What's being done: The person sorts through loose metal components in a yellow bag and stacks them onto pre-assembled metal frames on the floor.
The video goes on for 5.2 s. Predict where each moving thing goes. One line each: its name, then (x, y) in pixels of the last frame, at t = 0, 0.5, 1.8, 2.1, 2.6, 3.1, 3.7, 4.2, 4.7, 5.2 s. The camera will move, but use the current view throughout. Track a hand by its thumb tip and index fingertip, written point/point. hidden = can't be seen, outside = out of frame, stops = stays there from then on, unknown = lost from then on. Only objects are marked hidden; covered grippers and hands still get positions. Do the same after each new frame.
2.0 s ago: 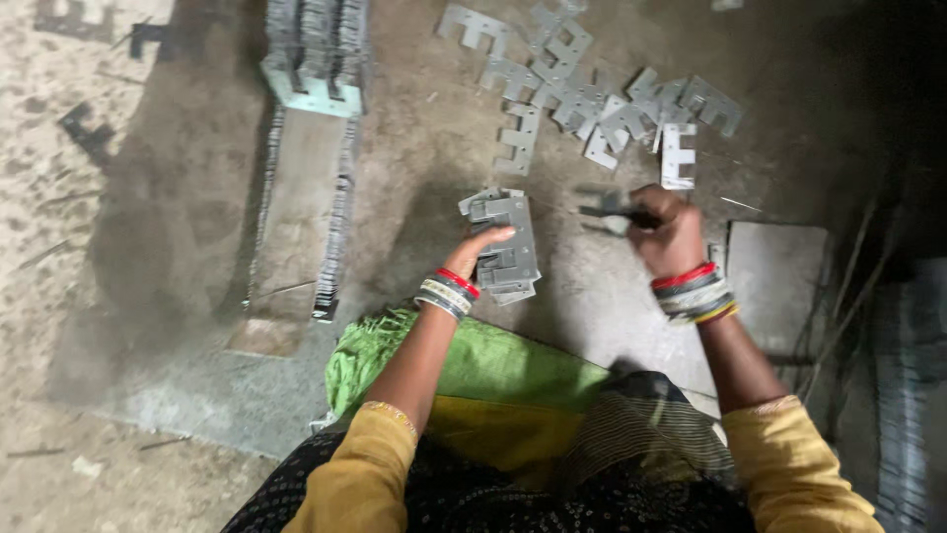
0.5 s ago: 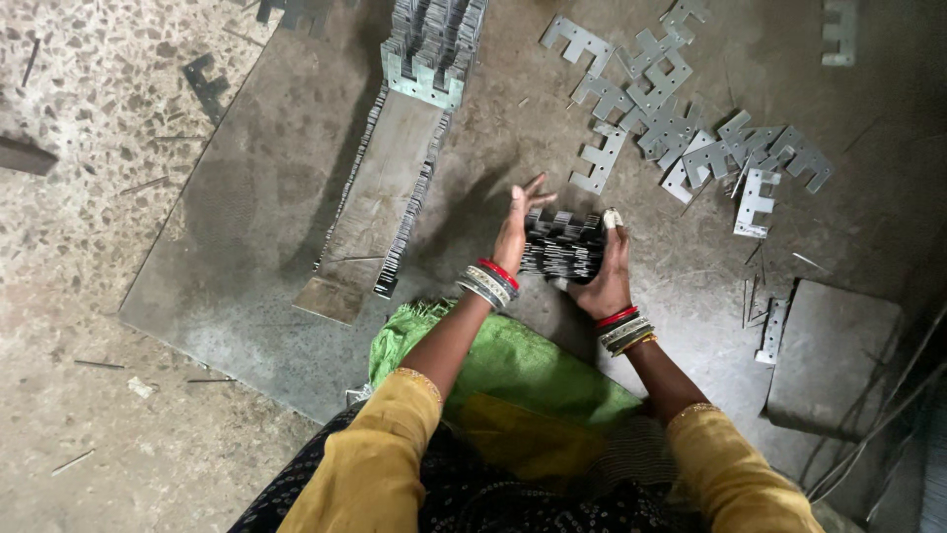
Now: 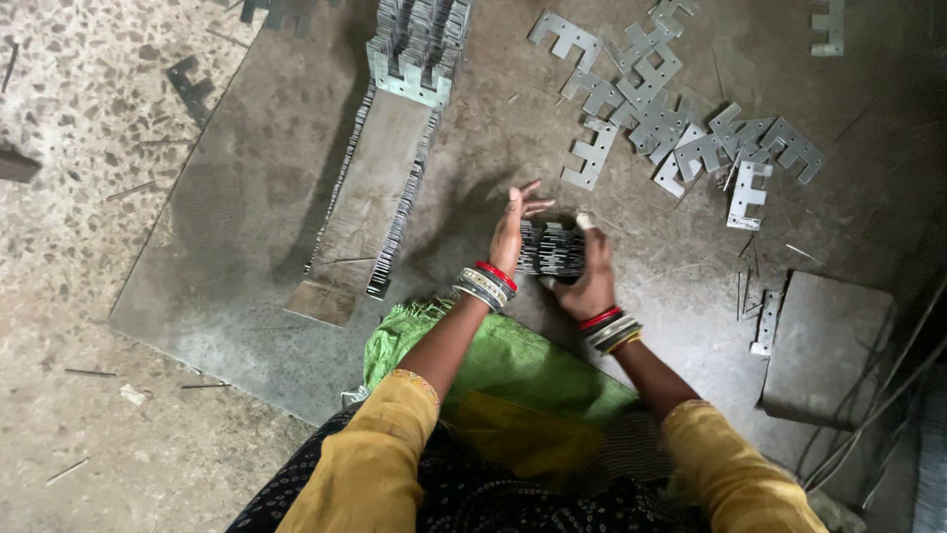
thick stack of E-shaped metal plates: (550, 249) (550, 258) (334, 171) (352, 96) (379, 72) stops
long bent wire rod: (876, 397) (876, 397) (876, 397) (876, 397) (876, 397) (876, 397) outside outside outside outside
E-shaped metal plate: (829, 27) (829, 27) (829, 27) (829, 27) (829, 27) (829, 27) (829, 27) (829, 27) (829, 27) outside
left hand: (509, 191)/(537, 182) (511, 204)/(536, 191) (356, 289)/(341, 262) (356, 292)/(339, 265) (367, 279)/(354, 241) (369, 279)/(347, 254) (380, 267)/(353, 255) (371, 265)/(346, 249) (369, 262)/(344, 252) (351, 262)/(340, 251)
right hand: (542, 282)/(579, 221) (551, 288)/(583, 225) (353, 208)/(356, 132) (357, 150)/(353, 49) (621, 112)/(660, 29) (766, 242)/(795, 221) (767, 450)/(786, 454) (798, 423)/(818, 431) (867, 240)/(895, 230) (869, 40)/(892, 43)

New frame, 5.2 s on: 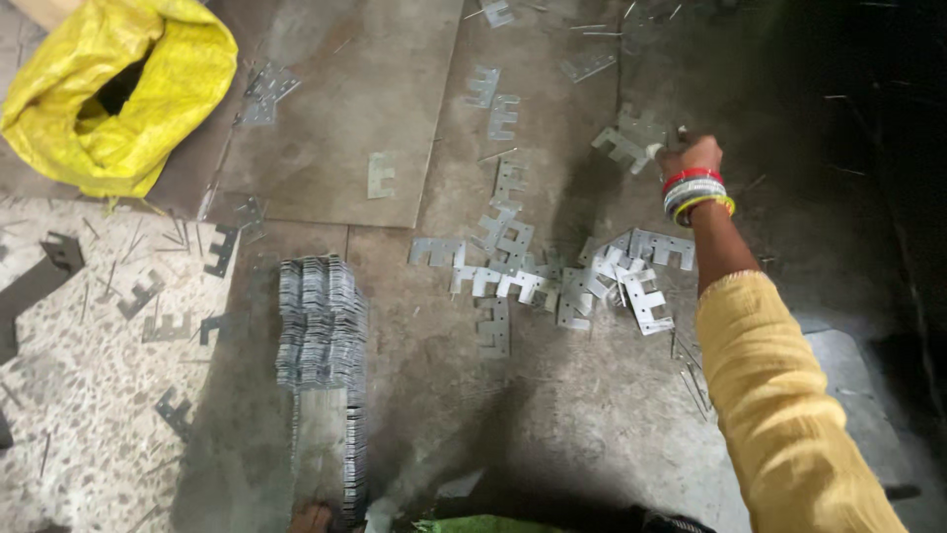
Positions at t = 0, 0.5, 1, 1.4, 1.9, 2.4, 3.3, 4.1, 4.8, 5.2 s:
long bent wire rod: (661, 96) (590, 79) (531, 62) (585, 254) (485, 216) (554, 243) (597, 337) (674, 330) (623, 185) (654, 313)
left hand: (347, 505)/(334, 499) (346, 508)/(344, 496) (353, 529)/(333, 512) (340, 525)/(316, 506) (334, 530)/(313, 510) (331, 531)/(312, 507) (374, 532)/(377, 510) outside outside outside/(414, 528)
right hand: (661, 159)/(682, 151) (606, 143)/(619, 125) (554, 125)/(557, 115) (649, 342)/(645, 311) (556, 283)/(567, 255) (626, 307)/(637, 283) (679, 433)/(681, 405) (743, 401)/(751, 372) (639, 270)/(653, 250) (691, 415)/(706, 386)

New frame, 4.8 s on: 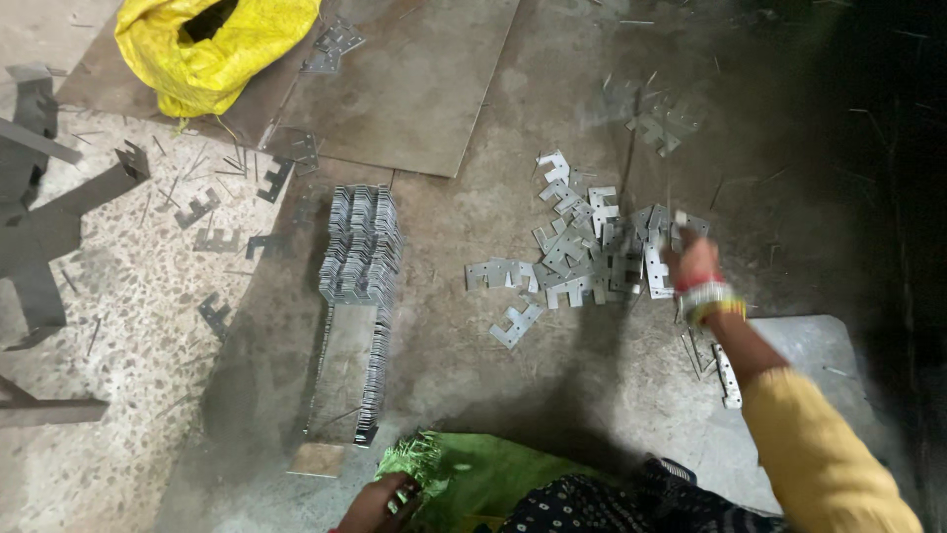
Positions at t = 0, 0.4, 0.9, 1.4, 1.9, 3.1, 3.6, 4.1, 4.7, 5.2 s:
long bent wire rod: (661, 170) (681, 285) (719, 196) (678, 383) (582, 304) (706, 374) (698, 398) (805, 287) (808, 277) (808, 277)
left hand: (414, 501)/(416, 480) (430, 482)/(434, 464) (434, 501)/(435, 486) (454, 497)/(456, 478) (445, 500)/(444, 486) (467, 504)/(470, 486) (472, 495)/(471, 478) (499, 380)/(495, 366) (527, 293)/(490, 280) (518, 297)/(499, 291)
right hand: (668, 253)/(683, 237) (707, 385)/(724, 360) (715, 294)/(735, 274) (703, 504)/(725, 478) (630, 387)/(635, 355) (729, 509)/(753, 484) (718, 490)/(741, 462) (770, 378)/(793, 351) (688, 330)/(680, 313) (700, 338)/(688, 327)

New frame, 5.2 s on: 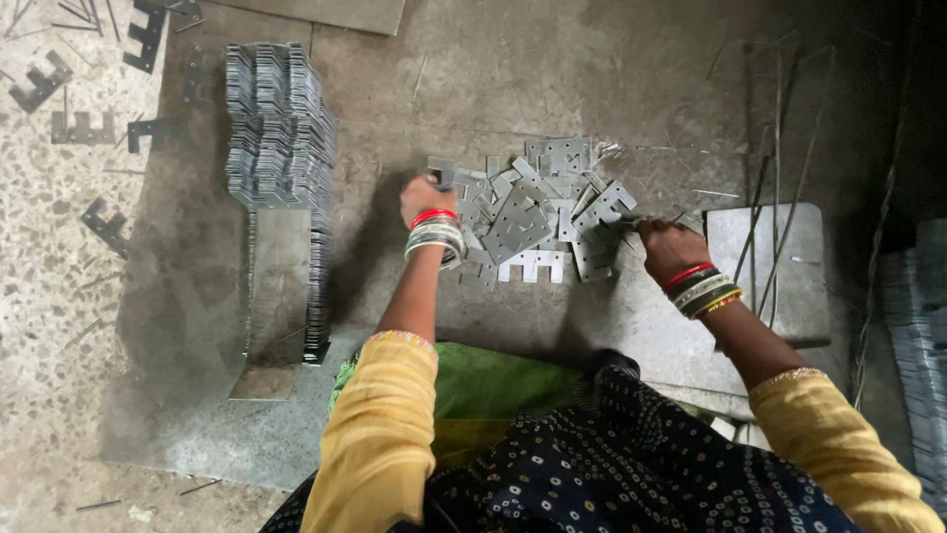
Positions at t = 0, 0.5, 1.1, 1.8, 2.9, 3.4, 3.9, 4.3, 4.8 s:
small bunch of E-shaped metal plates: (441, 181) (502, 248) (512, 263) (500, 277) (478, 279) (461, 285) (456, 285) (458, 287) (478, 288)
left hand: (457, 188)/(434, 180) (502, 234)/(506, 229) (497, 251)/(516, 239) (466, 244)/(511, 246) (453, 267)/(486, 258) (436, 268)/(470, 264) (439, 273)/(458, 265) (417, 271)/(461, 260) (429, 267)/(477, 264)
right hand: (655, 243)/(644, 230) (619, 220)/(592, 205) (606, 236)/(602, 210) (595, 255)/(578, 232) (542, 229)/(510, 221) (529, 237)/(504, 236) (530, 238)/(513, 225) (544, 246)/(522, 227) (504, 229)/(475, 215)

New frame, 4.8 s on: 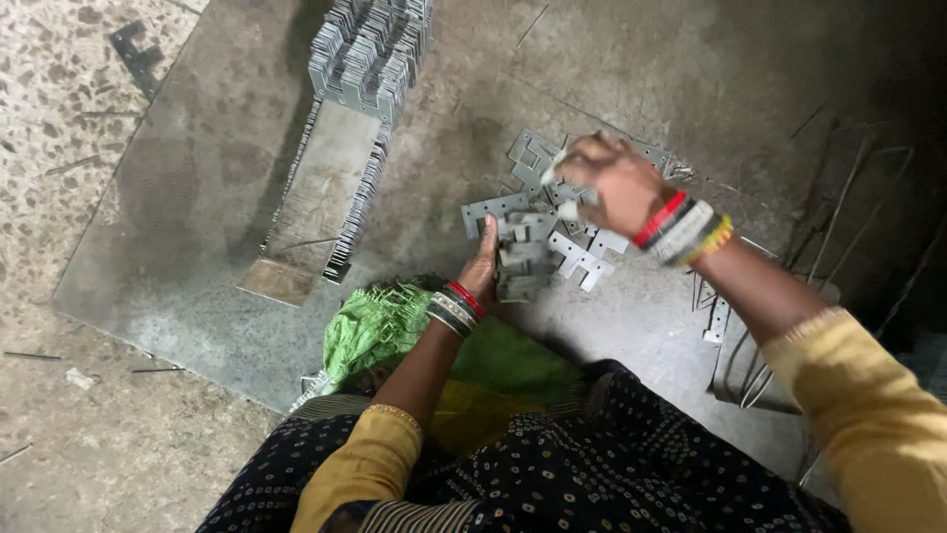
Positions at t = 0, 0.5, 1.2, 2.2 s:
left hand: (485, 218)/(525, 231) (473, 219)/(521, 228) (492, 223)/(530, 233) (502, 233)/(519, 231)
right hand: (586, 204)/(562, 181) (611, 183)/(583, 179) (628, 210)/(594, 199) (598, 208)/(609, 196)

